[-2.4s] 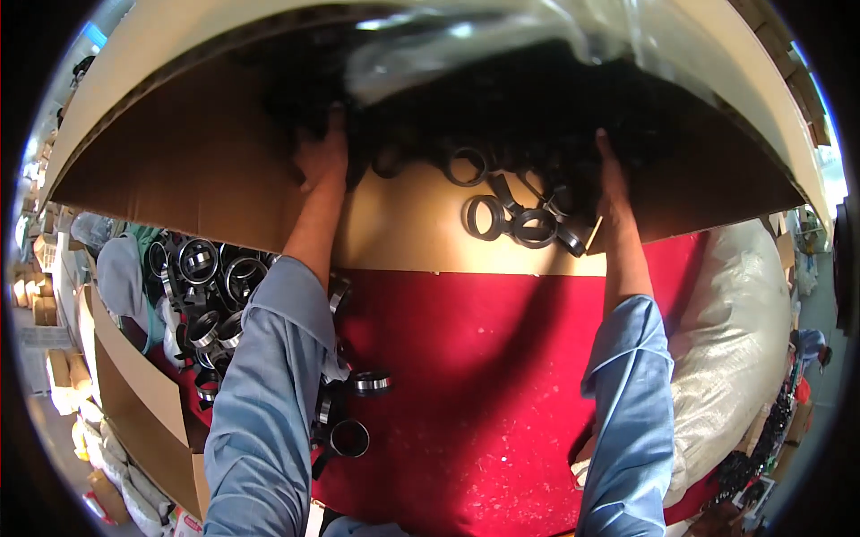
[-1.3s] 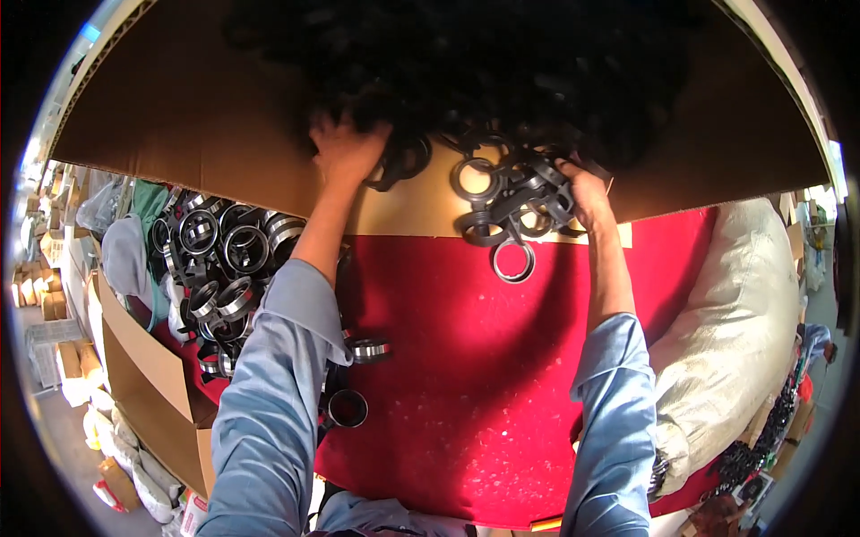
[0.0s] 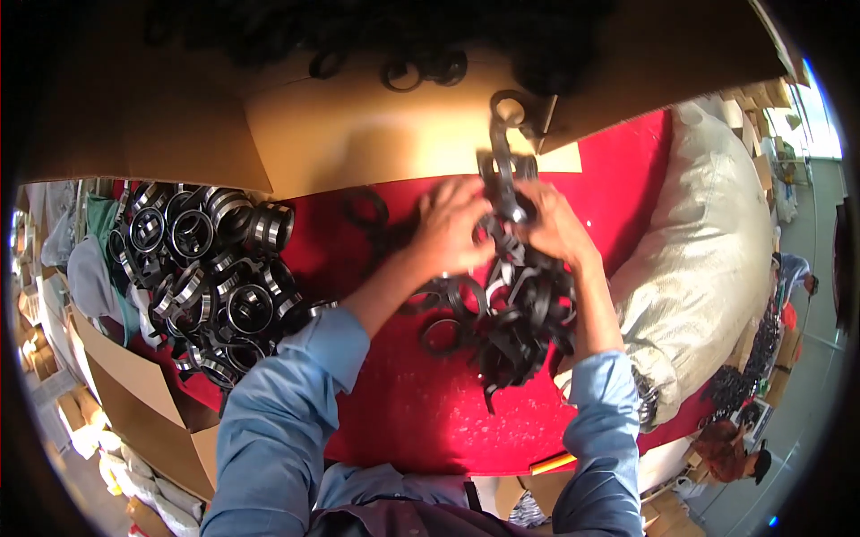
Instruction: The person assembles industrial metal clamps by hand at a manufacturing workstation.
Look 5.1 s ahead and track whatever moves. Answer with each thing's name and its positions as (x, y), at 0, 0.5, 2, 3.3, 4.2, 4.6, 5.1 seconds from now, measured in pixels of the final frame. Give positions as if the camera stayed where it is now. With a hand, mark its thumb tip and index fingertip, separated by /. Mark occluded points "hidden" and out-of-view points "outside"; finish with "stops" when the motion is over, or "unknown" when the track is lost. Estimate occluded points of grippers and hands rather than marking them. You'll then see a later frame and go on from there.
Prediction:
large cardboard box: (396, 87) (396, 87) (396, 87) (399, 67) (444, 75) (340, 180) (340, 180)
heap of black ring clamps: (508, 289) (534, 336) (512, 269) (512, 270) (515, 264) (528, 290) (528, 314)
left hand: (482, 244)/(486, 210) (376, 78)/(356, 42) (491, 81)/(455, 27) (251, 183)/(226, 201) (325, 148)/(319, 161) (367, 304)/(350, 281) (426, 338)/(414, 292)
right hand: (514, 229)/(511, 192) (536, 181)/(541, 140) (558, 227)/(562, 198) (563, 217)/(565, 191) (582, 217)/(580, 187) (592, 239)/(602, 205) (578, 420)/(591, 399)

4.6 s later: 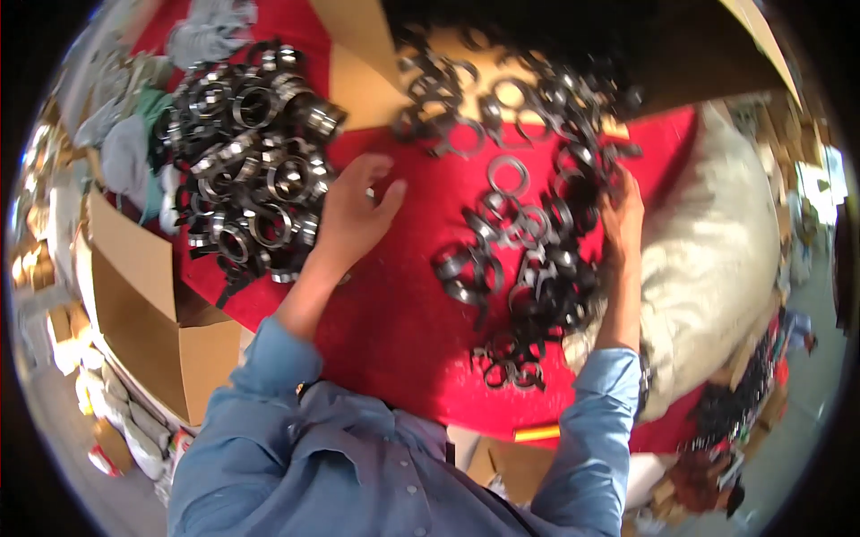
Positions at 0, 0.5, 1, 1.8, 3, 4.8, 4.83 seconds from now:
heap of black ring clamps: (544, 242) (542, 259) (542, 259) (548, 238) (549, 256) stops
black ring clamp: hidden (464, 293) (464, 293) (451, 267) (471, 350) (521, 396) (521, 396)
black ring clamp: hidden hidden hidden (470, 315) (490, 358) (521, 400) (521, 400)
left hand: (406, 188)/(395, 166) (444, 257)/(445, 203) (445, 146)/(431, 106) (450, 287)/(455, 246) (454, 346)/(474, 333) (509, 388)/(519, 373) (510, 389)/(519, 373)
right hand: (610, 197)/(623, 168) (577, 368)/(592, 348) (496, 401)/(552, 389) (553, 309)/(597, 301) (478, 391)/(474, 385) (493, 415)/(491, 392) (492, 415)/(491, 391)

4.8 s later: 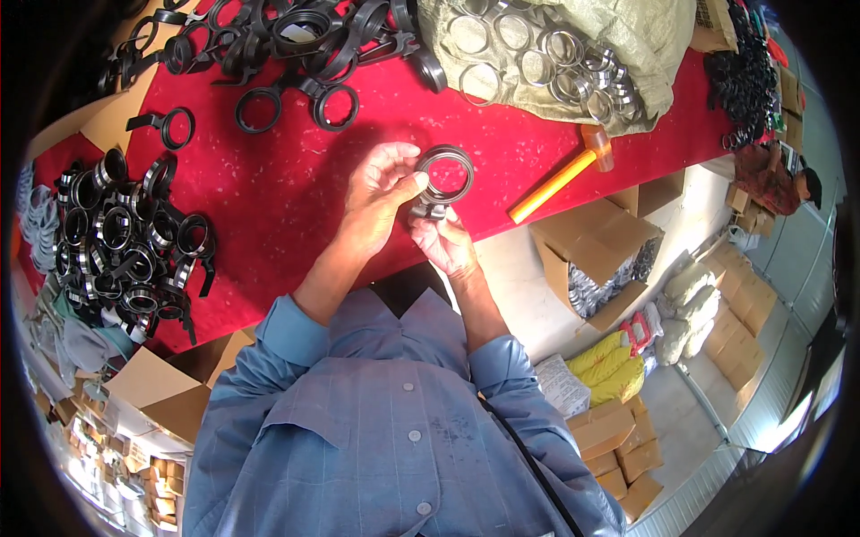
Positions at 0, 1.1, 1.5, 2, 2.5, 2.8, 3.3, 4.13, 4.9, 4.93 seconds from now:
black ring clamp: (443, 175) (362, 200) (308, 208) stops
black ring clamp: (447, 179) (362, 203) (369, 205) stops
black ring clamp: (336, 106) (336, 106) (339, 105) (371, 160) (391, 174) (402, 181) (420, 186) (427, 195) (436, 223) (437, 224)
black ring clamp: (429, 70) (429, 70) (421, 106) (413, 163) (429, 176) (438, 181) (439, 186) (446, 195) (444, 226) (444, 227)
left hand: (418, 178)/(414, 152) (354, 197)/(348, 170) (338, 116)/(325, 116) (366, 168)/(362, 168) (387, 180)/(381, 180) (397, 186)/(393, 186) (405, 195)/(403, 187) (411, 206)/(411, 189) (416, 203)/(412, 163) (425, 213)/(422, 169)
right hand: (444, 219)/(425, 194) (446, 129)/(459, 106) (417, 135)/(422, 123) (408, 195)/(431, 162) (419, 206)/(481, 149) (425, 210)/(487, 156) (426, 217)/(463, 163) (455, 202)/(459, 172) (451, 216)/(438, 184) (449, 219)/(431, 187)

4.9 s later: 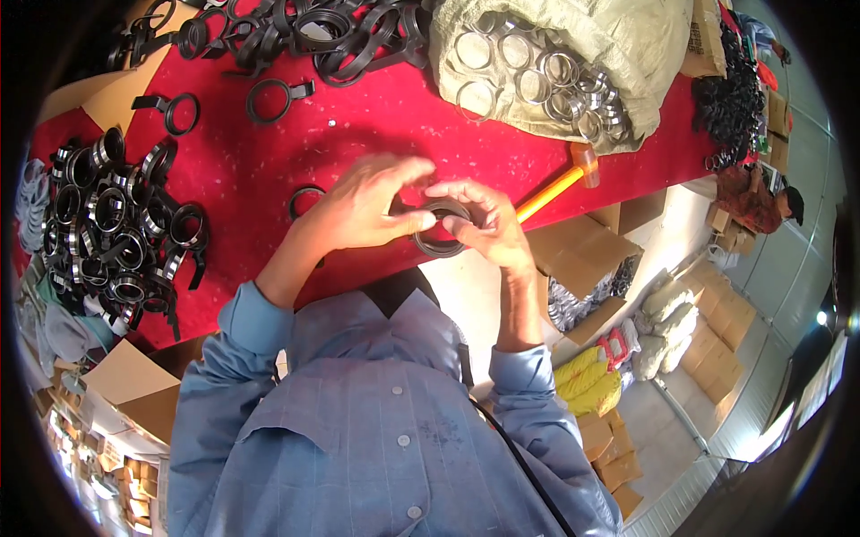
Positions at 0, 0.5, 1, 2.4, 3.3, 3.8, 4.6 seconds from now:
black ring clamp: (306, 204) (306, 204) (306, 204) (306, 204) (317, 213) (351, 191) (351, 191)
black ring clamp: (438, 226) (418, 186) (399, 187) (359, 194) hidden hidden hidden
black ring clamp: (443, 230) (422, 188) (428, 192) (437, 183) (443, 187) (404, 194) hidden
black ring clamp: (269, 101) (269, 101) (269, 101) (269, 101) (269, 101) (269, 101) (305, 124)
black ring clamp: (181, 113) (181, 113) (181, 113) (181, 113) (181, 113) (181, 113) (229, 152)
left hand: (426, 216)/(426, 174) (411, 206)/(416, 196) (376, 195)/(398, 197) (354, 209)/(360, 213) (339, 231)/(326, 207) (334, 209)/(308, 183) (243, 164)/(232, 156)
right hand: (447, 223)/(432, 191) (434, 208)/(435, 180) (449, 214)/(438, 204) (446, 203)/(440, 195) (446, 206)/(456, 191) (420, 163)/(418, 135) (333, 151)/(326, 144)

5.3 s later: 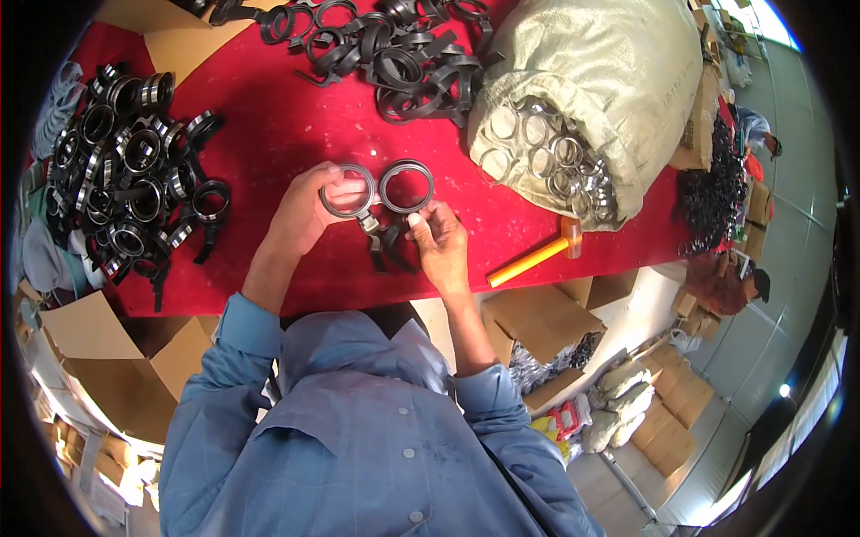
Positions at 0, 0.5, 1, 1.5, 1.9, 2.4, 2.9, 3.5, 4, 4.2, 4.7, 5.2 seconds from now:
heap of black ring clamps: (396, 56) (396, 56) (396, 56) (396, 56) (396, 56) (413, 57) (419, 65) stops
black ring clamp: (406, 187) (410, 192) (428, 191) (473, 188) (452, 187) (432, 192) (445, 194) (467, 164) (421, 182) (425, 199) (441, 242) (443, 247)
black ring clamp: (347, 191) (357, 192) (359, 195) (373, 219) (373, 219) (373, 219) (373, 219) (373, 219) hidden hidden hidden hidden
black ring clamp: hidden hidden hidden hidden hidden hidden hidden (317, 132) (355, 184) (366, 192) (405, 222) (409, 222)
pair of black ring clamps: hidden hidden hidden hidden hidden (331, 70) (311, 94) (316, 184) (353, 246) (319, 249) (296, 229) (346, 240)
left hand: (333, 172)/(341, 174) (345, 171)/(354, 174) (350, 174)/(362, 177) (359, 181)/(345, 176) (346, 78)/(328, 31) (345, 107)/(345, 81) (306, 99)/(306, 86) (304, 180)/(312, 172) (339, 238)/(342, 226) (309, 238)/(310, 226) (298, 235)/(295, 223) (345, 243)/(353, 229)
right hand: (412, 217)/(414, 205) (416, 221)/(419, 213) (431, 221)/(434, 213) (472, 216)/(465, 219) (448, 225)/(451, 212) (432, 231)/(437, 216) (440, 233)/(445, 217) (442, 199)/(445, 182) (392, 230)/(411, 197) (395, 246)/(411, 219) (409, 278)/(429, 246) (416, 274)/(433, 251)

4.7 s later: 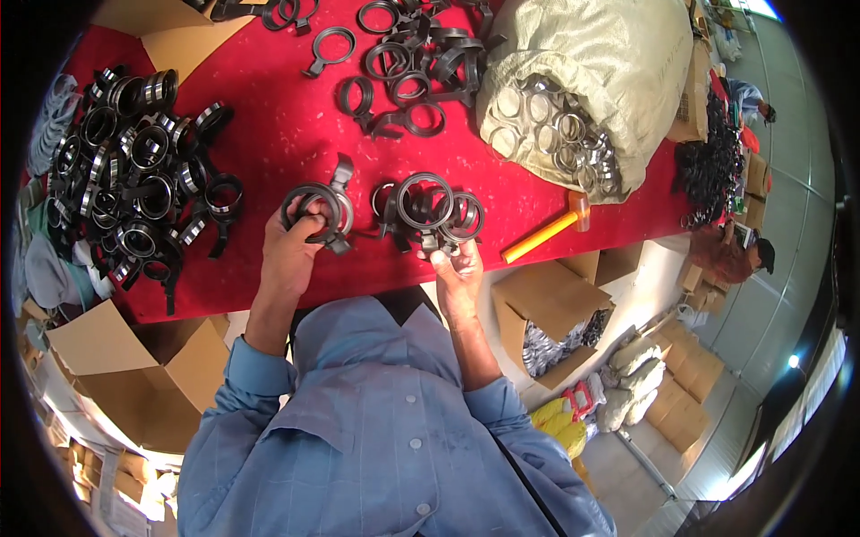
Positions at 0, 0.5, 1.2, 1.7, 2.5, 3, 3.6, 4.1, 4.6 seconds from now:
black ring clamp: (462, 216) (461, 224) (458, 218) (494, 211) (496, 217) (528, 217) (533, 217) (547, 226) (461, 208)
black ring clamp: (425, 200) (425, 202) (455, 215) (447, 211) (455, 211) (495, 198) (502, 212) stops
pair of black ring clamps: (314, 215) (366, 222) (407, 244) (400, 211) (418, 213) (378, 212) (424, 202) stops
black ring clamp: (355, 97) (355, 97) (355, 97) (355, 97) (355, 97) (355, 97) (353, 97) (400, 124) (337, 183)
black ring clamp: (425, 118) (425, 118) (425, 118) (425, 118) (425, 118) (425, 118) (425, 118) (410, 134) (391, 218)
left hand: (320, 219)/(316, 207) (369, 222)/(375, 209) (413, 219)/(426, 228) (405, 196)/(424, 200) (410, 199)/(421, 211) (367, 192)/(374, 210) (378, 129)/(341, 117) (371, 152)/(369, 136) (404, 218)/(399, 215)
right hand: (433, 254)/(449, 222) (436, 252)/(450, 229) (453, 265)/(458, 241) (470, 244)/(482, 223) (471, 246)/(484, 227) (506, 235)/(517, 222) (511, 230)/(519, 222) (533, 235)/(535, 230) (438, 226)/(449, 212)

